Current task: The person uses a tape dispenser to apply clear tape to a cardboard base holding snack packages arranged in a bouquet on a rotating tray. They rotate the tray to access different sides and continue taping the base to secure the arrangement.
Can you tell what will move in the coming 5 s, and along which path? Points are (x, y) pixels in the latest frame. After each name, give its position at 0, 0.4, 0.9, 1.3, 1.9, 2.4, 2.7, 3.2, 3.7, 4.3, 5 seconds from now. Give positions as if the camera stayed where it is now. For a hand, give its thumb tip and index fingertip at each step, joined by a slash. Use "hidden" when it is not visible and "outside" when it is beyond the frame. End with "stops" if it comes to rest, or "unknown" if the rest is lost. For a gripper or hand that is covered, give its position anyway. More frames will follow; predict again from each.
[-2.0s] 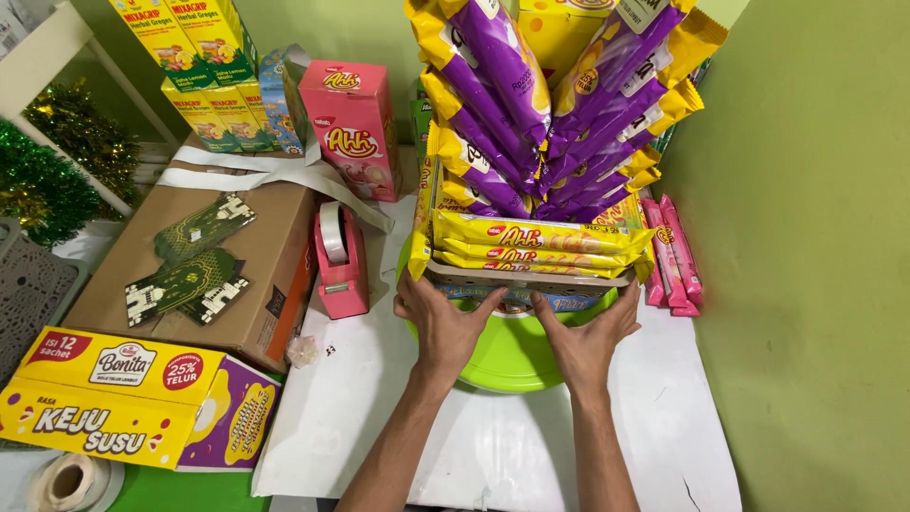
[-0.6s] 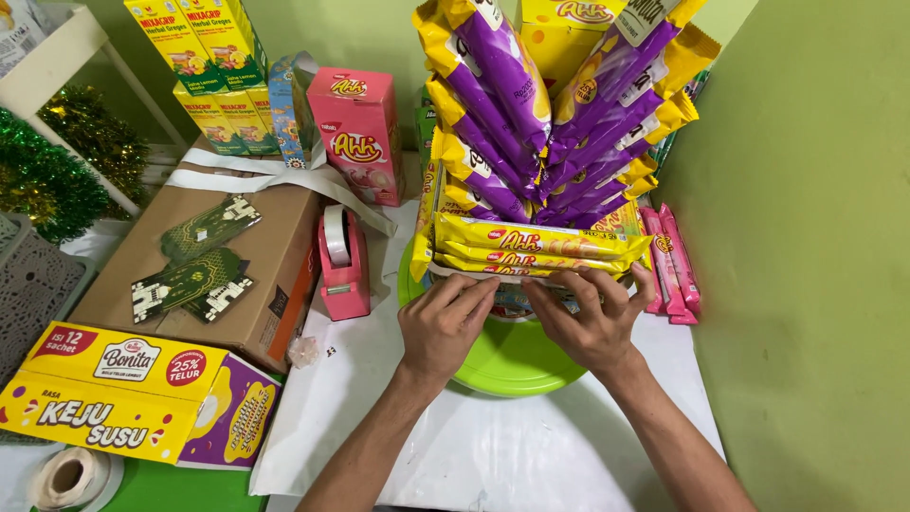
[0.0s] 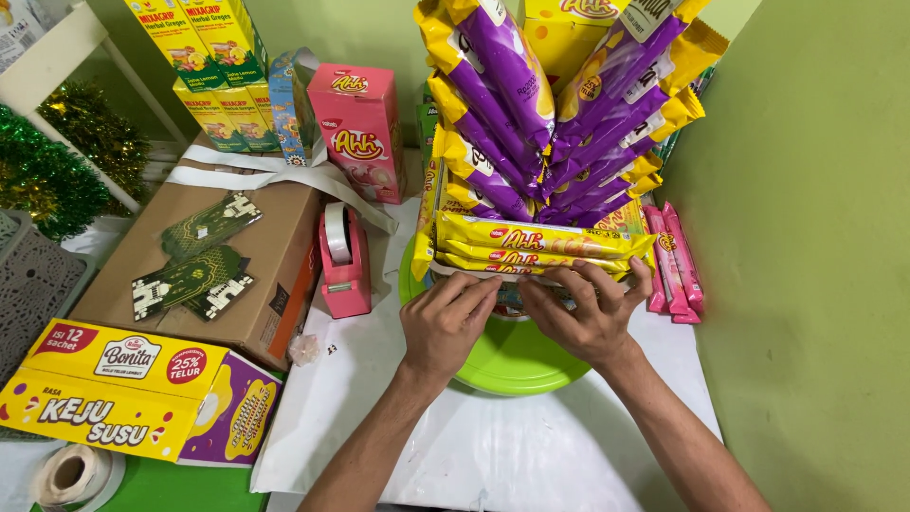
left hand: (493, 283)/(498, 283) (493, 283)/(496, 285) (495, 281)/(498, 283) (494, 282)/(497, 284) (483, 283)/(488, 279) (468, 286)/(484, 280) (476, 305)/(470, 299) (479, 284)/(494, 293) (474, 278)/(495, 290) stops
right hand: (532, 282)/(528, 283) (531, 284)/(526, 285) (530, 282)/(522, 284) (555, 282)/(546, 286) (558, 282)/(554, 285) (557, 281)/(554, 287) (557, 286)/(556, 292) (528, 298)/(507, 311) (537, 277)/(516, 293) (578, 284)/(549, 305) (596, 282)/(570, 300)

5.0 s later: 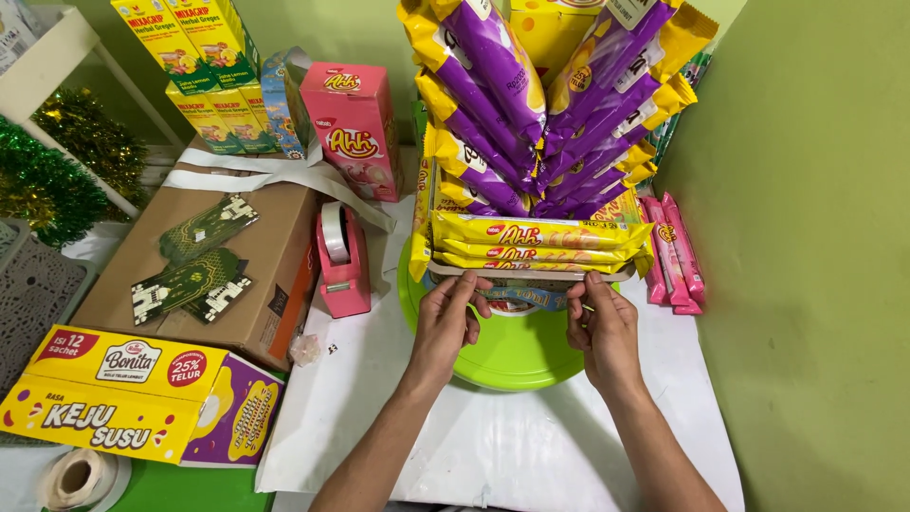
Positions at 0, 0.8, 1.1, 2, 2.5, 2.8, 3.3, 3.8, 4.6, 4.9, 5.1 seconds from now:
snack bouquet in basket: (536, 164) (537, 163) (535, 163) (535, 164) (537, 165) (537, 165) (537, 167) (554, 172) (580, 183) stops
green rotating tray: (508, 324) (508, 324) (508, 324) (508, 324) (508, 324) (508, 324) (508, 324) (494, 324) (468, 302) stops
blue printed ribbon strip: (520, 296) (507, 294) (505, 294) (503, 295) (507, 295) (518, 297) (512, 298) (512, 298) (500, 323) stops
left hand: (470, 274)/(489, 287) (469, 276)/(495, 285) (470, 278)/(494, 287) (479, 278)/(494, 285) (474, 305)/(475, 304) (462, 316)/(459, 314) (462, 318)/(461, 316) (467, 322)/(461, 313) (484, 329)/(485, 298) stops
right hand: (594, 273)/(568, 292) (526, 274)/(509, 284) (524, 279)/(507, 289) (524, 281)/(522, 281) (543, 301)/(553, 313) (594, 298)/(602, 329) (619, 316)/(618, 278) (622, 337)/(609, 315) (614, 350)/(614, 329) (616, 340)/(620, 334) (623, 330)/(630, 322)

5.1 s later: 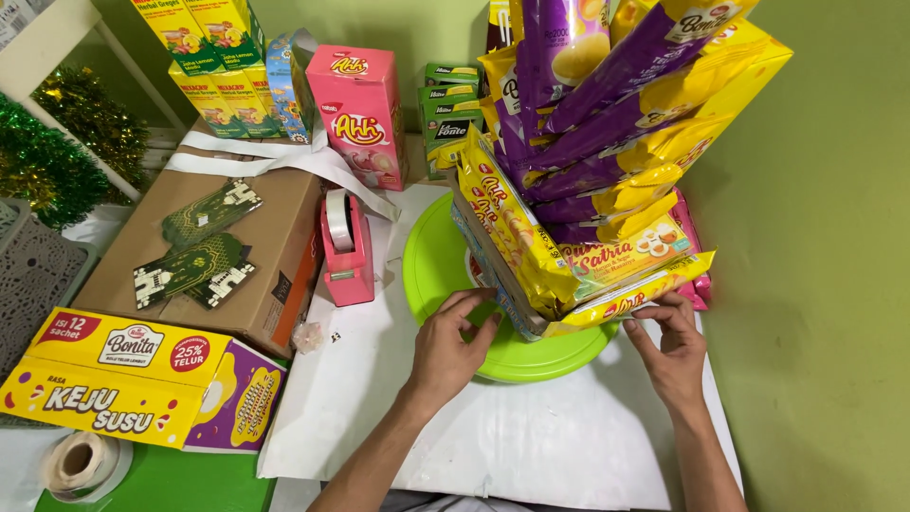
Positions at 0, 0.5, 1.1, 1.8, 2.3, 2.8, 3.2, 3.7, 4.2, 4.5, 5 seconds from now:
blue printed ribbon strip: (510, 313) (512, 313) (509, 331) (505, 325) (504, 325) (515, 318) (507, 310) stops
left hand: (494, 318)/(497, 292) (501, 318)/(500, 291) (508, 350)/(486, 284) (517, 343)/(485, 283) (518, 343)/(486, 283) (530, 357)/(495, 289) (476, 336)/(451, 289) (364, 291)/(310, 253) (329, 328)/(306, 274) (322, 353)/(321, 306) (353, 322)/(314, 269)
right hand: (628, 324)/(636, 316) (628, 321)/(635, 313) (619, 336)/(624, 324) (619, 329)/(623, 322) (616, 324)/(625, 323) (621, 308)/(636, 310) (640, 332)/(651, 362) (418, 343)/(402, 299) (355, 299)/(352, 280) (355, 306)/(351, 291) (339, 278)/(319, 291)

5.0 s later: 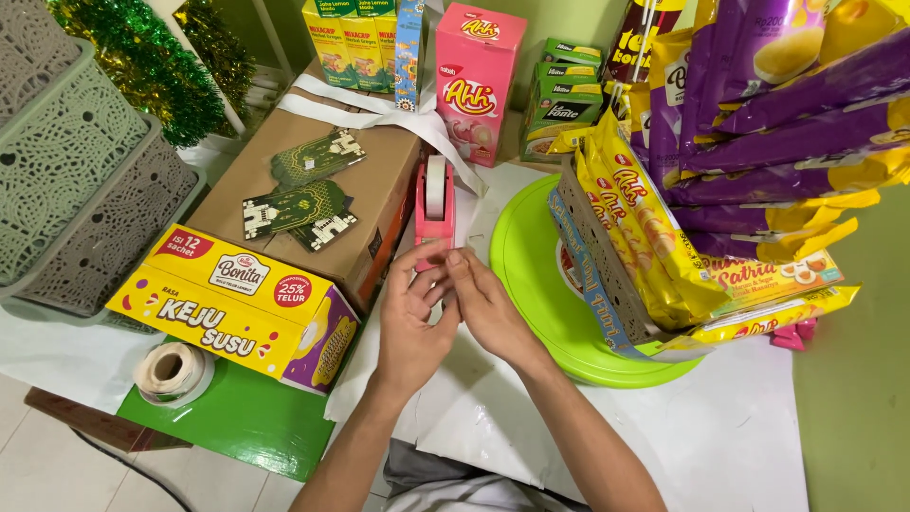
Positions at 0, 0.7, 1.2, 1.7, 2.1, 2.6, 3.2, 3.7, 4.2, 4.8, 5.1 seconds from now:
crumpled tape wad: hidden hidden hidden hidden hidden hidden hidden (449, 229) (426, 274) (439, 271) (415, 285)
left hand: (458, 296)/(433, 236) (452, 259)/(431, 199) (442, 209)/(438, 146) (459, 208)/(469, 137) (478, 209)/(500, 143) (483, 209)/(519, 207) (446, 197)/(479, 186) (372, 223)/(437, 160) (348, 230)/(413, 162) (322, 222)/(383, 143) (296, 236)/(334, 157)
right hand: (453, 250)/(424, 258) (503, 258)/(473, 189) (528, 226)/(488, 144) (500, 237)/(457, 183) (505, 202)/(452, 178) (513, 210)/(457, 211) (468, 248)/(439, 252) (454, 240)/(454, 223) (433, 271)/(424, 270) (458, 267)/(442, 262) (436, 274)/(422, 271)

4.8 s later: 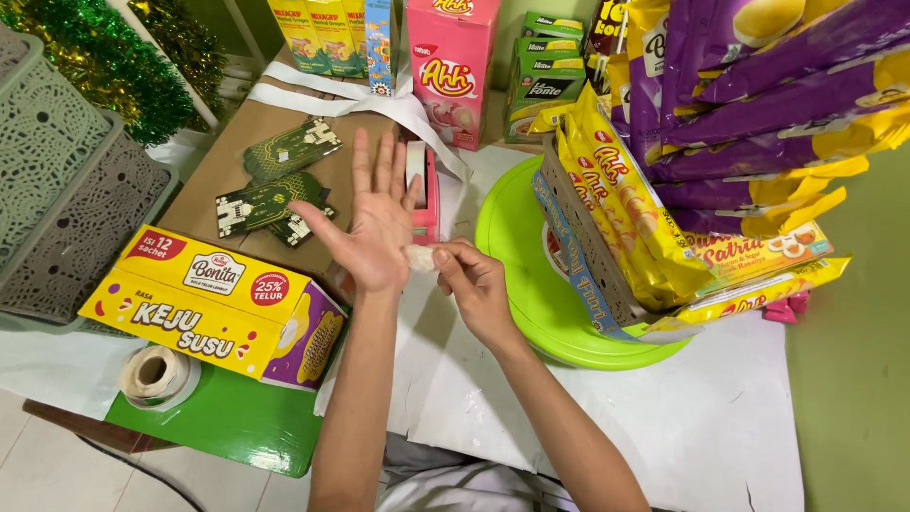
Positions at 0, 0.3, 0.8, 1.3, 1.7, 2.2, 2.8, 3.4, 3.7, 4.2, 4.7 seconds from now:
crumpled tape wad: (419, 257) (399, 273) hidden hidden hidden hidden hidden hidden hidden hidden hidden
left hand: (292, 212)/(354, 127) (263, 228)/(300, 143) (394, 258)/(364, 183) (408, 254)/(361, 182) (407, 252)/(363, 187) (407, 251)/(364, 186) (407, 248)/(367, 188) (402, 250)/(371, 197) stops
right hand: (439, 253)/(423, 248) (420, 261)/(406, 259) (418, 211)/(439, 175) (413, 214)/(438, 181) (410, 216)/(434, 186) (415, 229)/(436, 205) (415, 235)/(435, 226) (421, 219)/(407, 251) (406, 233)/(401, 246) (403, 235)/(402, 238) (407, 237)/(407, 244)

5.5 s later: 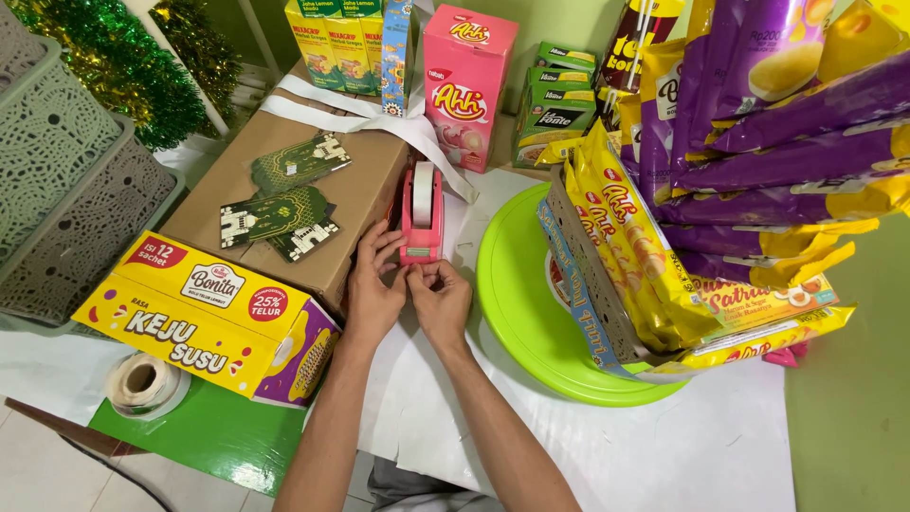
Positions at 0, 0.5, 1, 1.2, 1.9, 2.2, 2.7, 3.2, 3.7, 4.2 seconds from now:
snack bouquet in basket: (712, 196) (712, 196) (712, 196) (712, 196) (727, 204) (736, 206) (765, 220) stops
green rotating tray: (550, 313) (550, 313) (550, 313) (550, 313) (552, 305) (544, 296) (545, 297) (552, 301) (565, 302) (565, 302)
blue printed ribbon strip: (590, 326) (590, 326) (590, 326) (590, 326) (590, 326) (590, 326) (589, 373) (599, 379) (628, 372) (670, 387)
piece of clear tape: (417, 269) (427, 314) outside (903, 382) (783, 394) (732, 399) (666, 405) (667, 411) (698, 401) (701, 403)
left hand: (406, 271)/(383, 221) (414, 270)/(394, 227) (435, 267)/(438, 242) (468, 272)/(466, 243) (560, 347)/(549, 286) (576, 404)/(548, 294) (566, 391)/(532, 286) (582, 404)/(541, 288) (642, 446)/(663, 418) (624, 398)/(657, 373)
right hand: (414, 267)/(415, 272) (425, 328)/(419, 319) outside outside/(889, 378) (852, 362)/(824, 319) (782, 405)/(794, 382) (661, 418)/(701, 409) (661, 422)/(722, 427) (693, 408)/(749, 415) (697, 413)/(759, 421)

